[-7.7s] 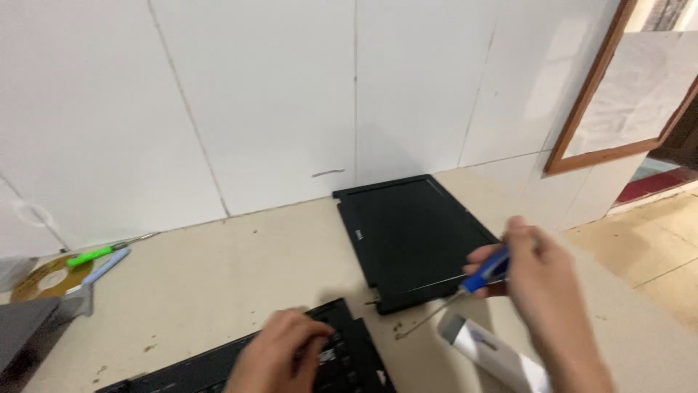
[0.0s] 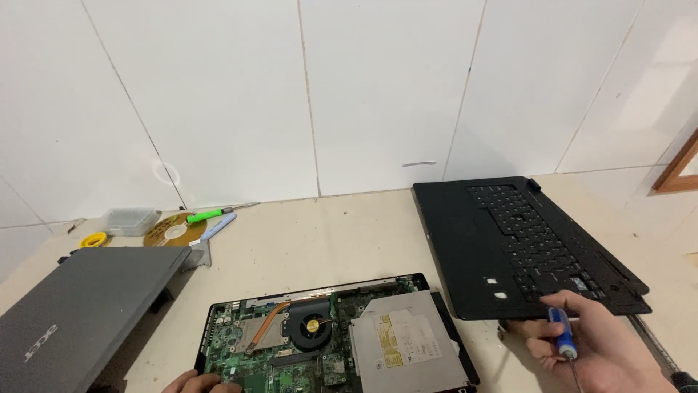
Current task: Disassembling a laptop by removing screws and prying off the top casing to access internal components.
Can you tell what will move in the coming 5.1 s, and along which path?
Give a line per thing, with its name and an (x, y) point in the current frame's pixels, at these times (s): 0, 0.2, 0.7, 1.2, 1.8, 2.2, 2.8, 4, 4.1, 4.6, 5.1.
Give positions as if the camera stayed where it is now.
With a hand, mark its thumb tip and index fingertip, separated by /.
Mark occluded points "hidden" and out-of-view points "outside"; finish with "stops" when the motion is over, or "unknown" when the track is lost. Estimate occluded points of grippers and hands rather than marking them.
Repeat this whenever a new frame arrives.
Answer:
blue and grey screwdriver: (565, 341) (575, 341) (600, 340) (595, 316) (463, 314) (459, 310) (443, 303) (418, 313) (412, 317) (415, 316) (419, 317)
black keyboard top casing: (518, 246) (517, 245) (506, 248) (476, 241) stops
right hand: (543, 298)/(554, 320) (549, 297)/(543, 317) (570, 293)/(530, 323) (581, 250)/(577, 261) (476, 270)/(476, 278) (474, 267)/(475, 276) (464, 266)/(462, 269) (440, 275)/(438, 272) (436, 278)/(435, 274) (438, 275)/(435, 273) (443, 273)/(439, 272)

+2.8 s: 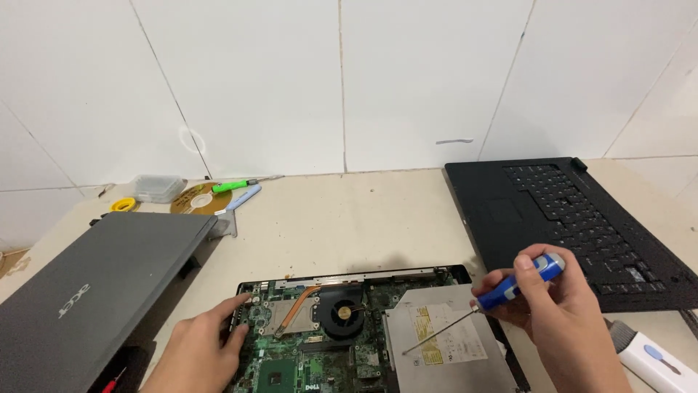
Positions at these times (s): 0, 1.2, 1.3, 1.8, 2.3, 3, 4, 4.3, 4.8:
blue and grey screwdriver: (495, 296) (468, 305) (462, 309) (466, 308) (470, 309) (472, 310) (470, 309) (468, 312) (539, 307)
left hand: (236, 333)/(250, 296) (267, 331)/(283, 313) (290, 342)/(306, 319) (289, 349)/(307, 328) (213, 319)/(228, 308) (210, 315)/(234, 313) (222, 322)/(247, 318) (228, 323)/(251, 321) (242, 329)/(263, 325)
right hand: (524, 258)/(521, 261) (498, 267)/(494, 263) (494, 269)/(491, 265) (497, 267)/(492, 264) (502, 264)/(495, 263) (500, 263)/(494, 265) (499, 264)/(491, 266) (498, 263)/(489, 269) (577, 237)/(555, 253)

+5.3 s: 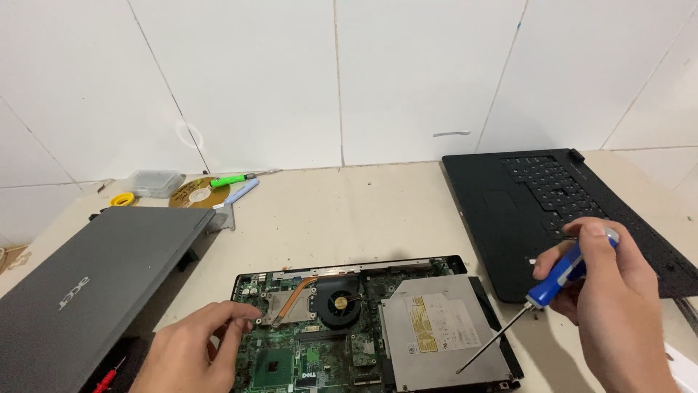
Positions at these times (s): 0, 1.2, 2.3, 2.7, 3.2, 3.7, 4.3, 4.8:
blue and grey screwdriver: (544, 290) (534, 291) (529, 288) (508, 278) (502, 280) (500, 279) (499, 282) (496, 284)
left hand: (240, 321)/(260, 319) (241, 322)/(262, 319) (237, 330)/(259, 296) (264, 333)/(265, 277) (275, 342)/(283, 314) (267, 347)/(284, 335) (283, 387)/(303, 384) outside
right hand: (591, 223)/(567, 235) (577, 223)/(553, 241) (580, 227)/(552, 241) (566, 230)/(543, 246) (557, 231)/(534, 248) (555, 230)/(532, 247) (551, 232)/(530, 249) (549, 232)/(527, 249)

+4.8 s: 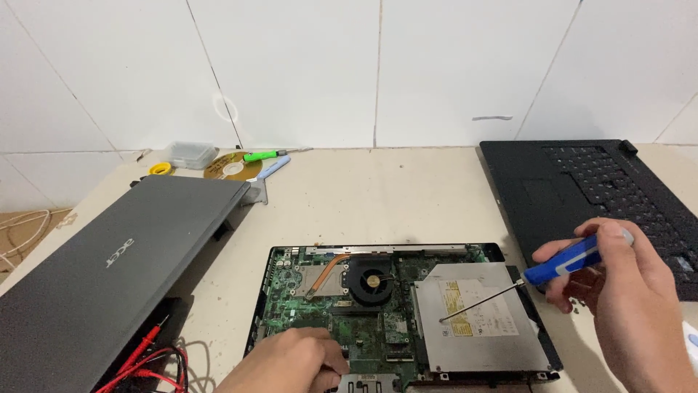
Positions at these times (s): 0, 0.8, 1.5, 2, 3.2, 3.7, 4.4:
blue and grey screwdriver: (542, 273) (539, 274) (541, 274) (541, 274) (546, 271) (557, 267) (652, 267)
left hand: (341, 371)/(343, 374) (256, 332)/(309, 316) (241, 268)/(228, 268) (260, 277)/(243, 287) (275, 285)/(275, 300) (296, 301)/(294, 309) (303, 305)/(325, 275)
right hand: (609, 222)/(580, 239) (604, 223)/(581, 238) (606, 225)/(580, 240) (609, 224)/(580, 241) (616, 223)/(585, 238) (631, 218)/(600, 233) outside

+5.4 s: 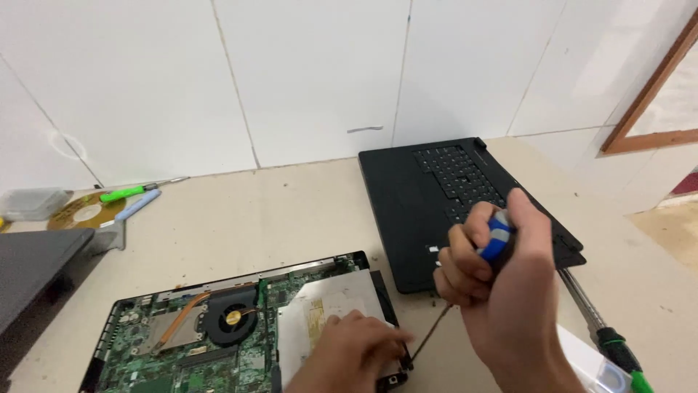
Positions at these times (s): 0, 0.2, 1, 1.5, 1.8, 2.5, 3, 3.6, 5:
blue and grey screwdriver: (489, 247) (477, 251) (462, 259) (456, 263) (428, 293) (406, 300) (411, 289) (404, 303) (393, 300)
left hand: (394, 351)/(414, 338) (390, 342)/(414, 343) (410, 361)/(422, 356) (405, 359)/(418, 358) (411, 358)/(424, 342) (410, 360)/(408, 353) (409, 359)/(412, 350) (411, 360)/(403, 355) (399, 357)/(410, 347)
right hand: (506, 191)/(487, 247) (491, 195)/(473, 249) (474, 201)/(458, 260) (464, 200)/(447, 261) (437, 216)/(412, 257) (418, 236)/(379, 262) (422, 224)/(391, 243) (417, 235)/(384, 274) (392, 265)/(379, 239)

